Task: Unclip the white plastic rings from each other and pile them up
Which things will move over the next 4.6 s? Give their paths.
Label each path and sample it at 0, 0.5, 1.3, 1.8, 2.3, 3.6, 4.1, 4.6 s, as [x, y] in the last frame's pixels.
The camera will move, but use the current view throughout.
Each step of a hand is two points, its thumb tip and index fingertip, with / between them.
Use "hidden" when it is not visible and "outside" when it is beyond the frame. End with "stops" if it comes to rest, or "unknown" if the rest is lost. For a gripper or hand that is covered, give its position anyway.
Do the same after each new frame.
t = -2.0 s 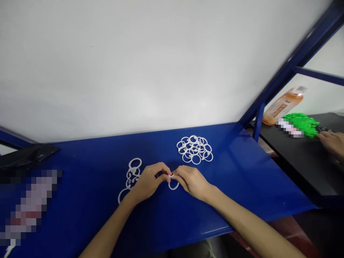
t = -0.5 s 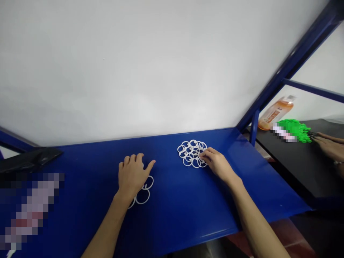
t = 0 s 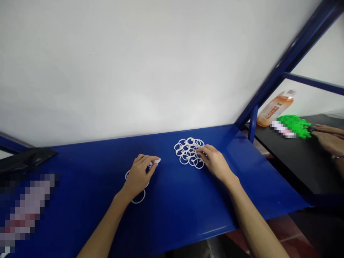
white plastic ring: [155, 163] [171, 170] [177, 175] [177, 178] [172, 175] [193, 158] hidden hidden
white plastic ring: hidden hidden [161, 183] [144, 182] [144, 182] [161, 183] [163, 179] [163, 173]
left hand: [156, 163]/[159, 159] [167, 173]/[169, 175] [176, 187]/[173, 177] [178, 183]/[175, 184] [169, 173]/[173, 169] [160, 175]/[164, 165] [160, 171]/[160, 174] [159, 169]/[163, 173]
right hand: [199, 153]/[195, 152] [177, 175]/[171, 165] [179, 168]/[173, 164] [176, 170]/[170, 166] [174, 176]/[170, 170] [194, 155]/[191, 152] [195, 157]/[194, 156] [188, 161]/[185, 161]

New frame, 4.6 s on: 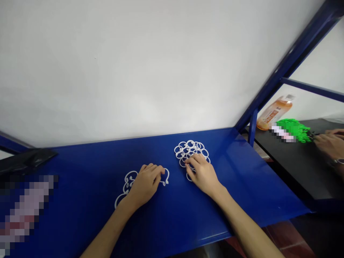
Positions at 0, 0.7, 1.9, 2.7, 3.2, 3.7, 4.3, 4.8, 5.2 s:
white plastic ring: [163, 176] [165, 176] [168, 175] [168, 177] [168, 177] [164, 173] [167, 170] [170, 167] [168, 176]
left hand: [159, 171]/[163, 176] [160, 172]/[165, 176] [169, 179]/[173, 170] [170, 177]/[171, 176] [171, 176]/[170, 176] [167, 170]/[165, 172] [165, 176]/[169, 183] [167, 169]/[166, 167] [170, 173]/[169, 174]
right hand: [188, 164]/[185, 164] [195, 160]/[193, 160] [194, 163]/[193, 163] [195, 164]/[193, 164] [194, 162]/[192, 161] [169, 177]/[166, 167] [172, 179]/[166, 167] [175, 170]/[169, 167] [174, 172]/[168, 171]

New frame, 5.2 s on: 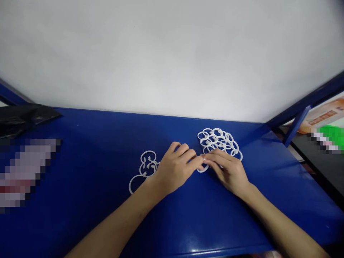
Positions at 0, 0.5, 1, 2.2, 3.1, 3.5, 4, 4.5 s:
white plastic ring: [203, 166] [207, 175] [232, 146] hidden hidden hidden hidden hidden
white plastic ring: hidden hidden hidden [174, 171] [192, 170] [200, 185] [218, 153] hidden
left hand: [203, 162]/[199, 163] [205, 169]/[203, 172] [176, 152]/[167, 145] [172, 161]/[170, 164] [194, 164]/[195, 162] [196, 172]/[194, 179] [188, 162]/[188, 159] [179, 164]/[177, 160]
right hand: [208, 162]/[200, 159] [211, 170]/[203, 163] [228, 144]/[226, 145] [182, 190]/[174, 171] [199, 178]/[199, 170] [205, 182]/[201, 184] [223, 153]/[217, 150] [239, 147]/[235, 146]

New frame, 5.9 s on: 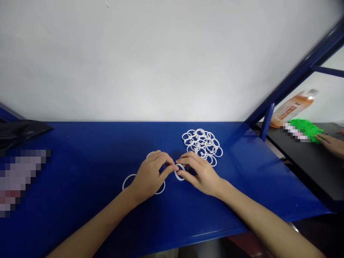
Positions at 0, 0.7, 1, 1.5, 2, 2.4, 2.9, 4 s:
white plastic ring: [181, 172] [179, 174] [179, 177] [179, 176] [181, 176] [182, 181] [215, 141] hidden
white plastic ring: [153, 157] [153, 157] [153, 157] [153, 157] [153, 157] [153, 157] [153, 157] [175, 165]
left hand: [176, 163]/[172, 167] [176, 163]/[175, 165] [175, 165]/[177, 172] [177, 165]/[176, 169] [179, 169]/[178, 173] [182, 171]/[179, 174] [164, 159]/[157, 151] [177, 169]/[174, 158]
right hand: [179, 174]/[178, 166] [182, 171]/[179, 172] [183, 175]/[180, 178] [183, 170]/[179, 172] [183, 170]/[180, 175] [186, 175]/[179, 182] [216, 135]/[212, 135] [182, 169]/[176, 161]

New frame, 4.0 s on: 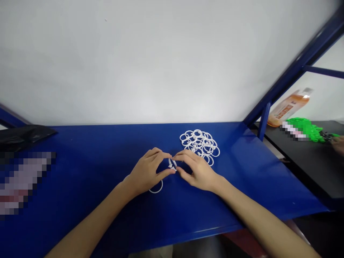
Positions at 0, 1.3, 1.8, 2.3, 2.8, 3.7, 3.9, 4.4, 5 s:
white plastic ring: [173, 165] [175, 178] [202, 147] hidden hidden hidden hidden hidden hidden
white plastic ring: [155, 184] [155, 184] [155, 184] [155, 184] [167, 182] [175, 174] [176, 175] [190, 154] hidden
left hand: [173, 169]/[171, 158] [171, 171]/[169, 179] [161, 164]/[165, 160] [161, 178]/[161, 174] [168, 175]/[164, 174] [173, 168]/[170, 170] [171, 168]/[169, 179] [165, 165]/[168, 160] [141, 175]/[146, 169]
right hand: [178, 168]/[172, 161] [178, 172]/[175, 175] [200, 144]/[196, 143] [211, 144]/[210, 146] [210, 138]/[210, 139] [177, 168]/[176, 171] [179, 170]/[177, 176] [192, 151]/[187, 149] [208, 143]/[206, 144]

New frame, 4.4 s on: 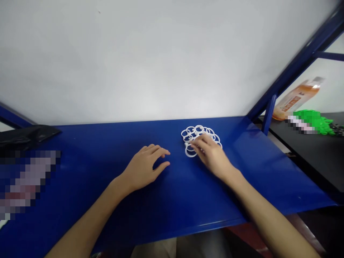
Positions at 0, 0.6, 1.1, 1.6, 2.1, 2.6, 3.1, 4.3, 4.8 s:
white plastic ring: [134, 178] [134, 178] [164, 169] [176, 169] [179, 170] [209, 138] hidden hidden hidden
left hand: [167, 162]/[169, 156] [143, 172]/[148, 166] [166, 163]/[164, 161] [176, 164]/[173, 164] [176, 162]/[173, 165] [171, 159]/[171, 154] [171, 159]/[171, 154] unknown
right hand: [193, 147]/[189, 145] [210, 138]/[208, 140] [202, 138]/[201, 139] [179, 163]/[176, 164] [179, 167]/[175, 165] [206, 131]/[208, 134] [203, 133]/[203, 133] [188, 148]/[193, 132] [185, 152]/[189, 134]

